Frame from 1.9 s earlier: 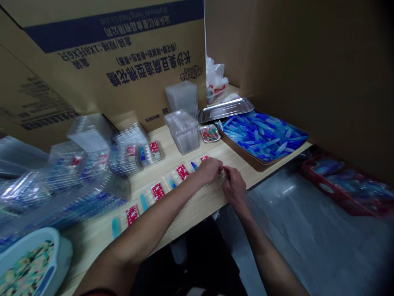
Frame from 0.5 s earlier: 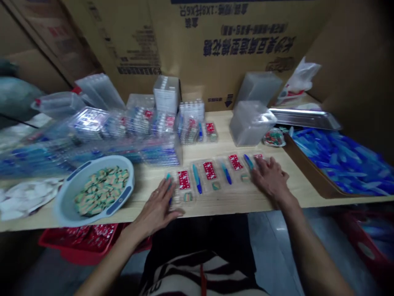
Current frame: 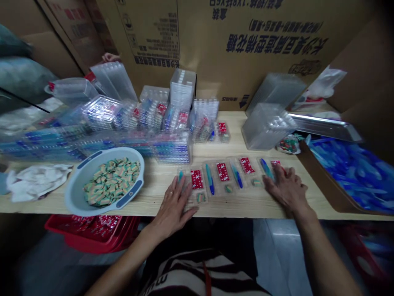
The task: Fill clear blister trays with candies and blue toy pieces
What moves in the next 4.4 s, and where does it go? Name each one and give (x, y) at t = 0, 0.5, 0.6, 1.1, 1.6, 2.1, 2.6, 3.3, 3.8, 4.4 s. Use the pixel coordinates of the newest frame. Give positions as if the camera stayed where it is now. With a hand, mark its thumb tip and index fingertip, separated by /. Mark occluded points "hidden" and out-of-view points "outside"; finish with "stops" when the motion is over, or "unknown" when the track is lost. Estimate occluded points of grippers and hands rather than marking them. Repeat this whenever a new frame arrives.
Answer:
filled blister tray with teal toy: (193, 186) (192, 182) (192, 183) (194, 184) (193, 189) (189, 194) (180, 199) (218, 173) (217, 175) (231, 145)
filled blister tray with blue toy: (273, 171) (253, 168) (243, 170) (249, 171) (224, 171) (217, 175) (220, 177) (223, 177) (219, 181) (231, 152)
left hand: (193, 209)/(193, 186) (198, 209)/(204, 199) (197, 209)/(205, 199) (186, 199)/(187, 179) (189, 214)/(187, 179) (174, 222)/(191, 210) (172, 231)/(179, 224) (222, 202)/(230, 195) (212, 182)/(201, 169) (220, 147)/(217, 138)
right hand: (264, 175)/(274, 165) (245, 173)/(256, 159) (236, 174)/(246, 159) (239, 179)/(248, 161) (218, 181)/(226, 161) (217, 179)/(219, 165) (195, 207)/(189, 197) (237, 182)/(232, 170) (230, 173)/(226, 167) (242, 146)/(238, 139)

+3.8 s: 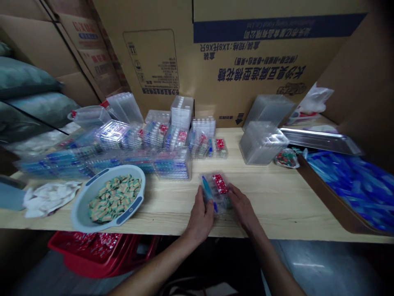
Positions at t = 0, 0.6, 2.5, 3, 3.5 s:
filled blister tray with teal toy: (216, 191) (228, 161) (220, 138) (219, 139) (216, 143)
filled blister tray with blue toy: (218, 197) (228, 168) (220, 146) (219, 146) (216, 149)
left hand: (210, 199)/(201, 185) (217, 163)/(215, 155) (201, 150)/(200, 139) (199, 149)/(198, 136) (198, 151)/(198, 138)
right hand: (228, 189)/(226, 183) (237, 162)/(235, 155) (225, 134)/(225, 134) (227, 132)/(225, 131) (220, 136)/(220, 135)

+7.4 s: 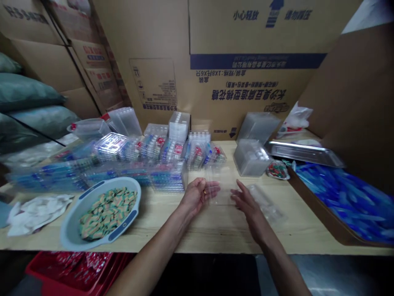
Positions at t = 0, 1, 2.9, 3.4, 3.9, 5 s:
small stack of clear blister trays: (265, 201) (265, 201) hidden (281, 196) (279, 202) (245, 198)
left hand: (209, 177)/(204, 183) (198, 161)/(200, 154) (149, 251)/(142, 253) unknown

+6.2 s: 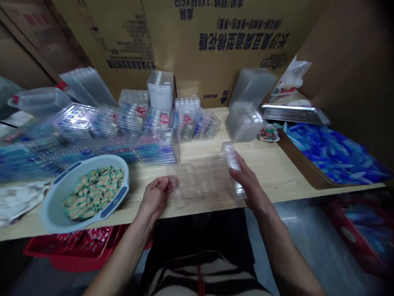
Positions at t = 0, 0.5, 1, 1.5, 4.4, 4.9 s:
small stack of clear blister trays: (234, 170) (209, 176) (290, 162) (277, 173) hidden (275, 164)
clear empty blister tray: (190, 180) (167, 185) (167, 185) (174, 182) hidden (195, 169)
bunch of red candy packets: hidden hidden hidden hidden (58, 272) (127, 221)
left hand: (172, 174)/(169, 179) (204, 183)/(202, 185) (244, 163)/(240, 173) (199, 190)/(194, 174) (42, 257)/(52, 257) (143, 207)/(148, 205)
right hand: (230, 168)/(230, 148) (201, 191)/(207, 161) (283, 164)/(287, 144) (269, 174)/(273, 161) unknown

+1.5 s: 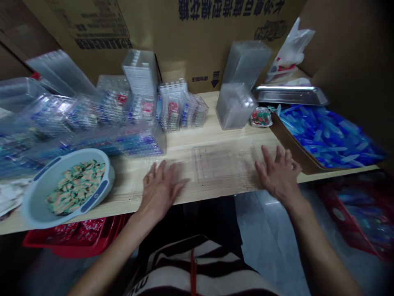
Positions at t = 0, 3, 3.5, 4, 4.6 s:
small stack of clear blister trays: (266, 160) hidden (264, 151) stops
clear empty blister tray: (159, 174) hidden (182, 163) stops
bunch of red candy packets: hidden (54, 261) (97, 218) (156, 166) (176, 163)
left hand: (183, 182)/(178, 166) (36, 249)/(47, 249) (112, 204)/(123, 200) (162, 160)/(165, 163) (187, 160)/(184, 154)

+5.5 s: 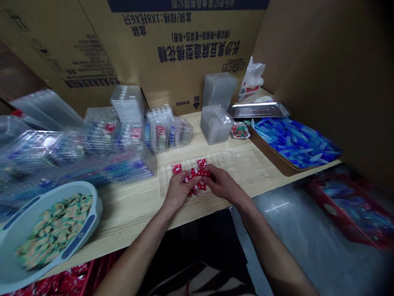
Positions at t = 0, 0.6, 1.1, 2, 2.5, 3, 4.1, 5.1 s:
bunch of red candy packets: (195, 182) (193, 178) (190, 184) (184, 201) outside hidden hidden hidden
red candy packet: (205, 173) (230, 157) (230, 157) hidden hidden hidden hidden hidden
red candy packet: hidden (244, 161) (255, 149) hidden hidden hidden hidden hidden
handful of green and tan candies: hidden hidden hidden hidden hidden hidden (46, 236) (54, 227)
left hand: (204, 177)/(198, 178) (199, 175)/(195, 171) (226, 168)/(227, 165) (190, 214)/(195, 194) outside (10, 278)/(26, 265) (47, 233)/(53, 227) (49, 227)/(49, 224)
right hand: (205, 177)/(203, 177) (241, 159)/(237, 161) (260, 152)/(255, 151) unknown

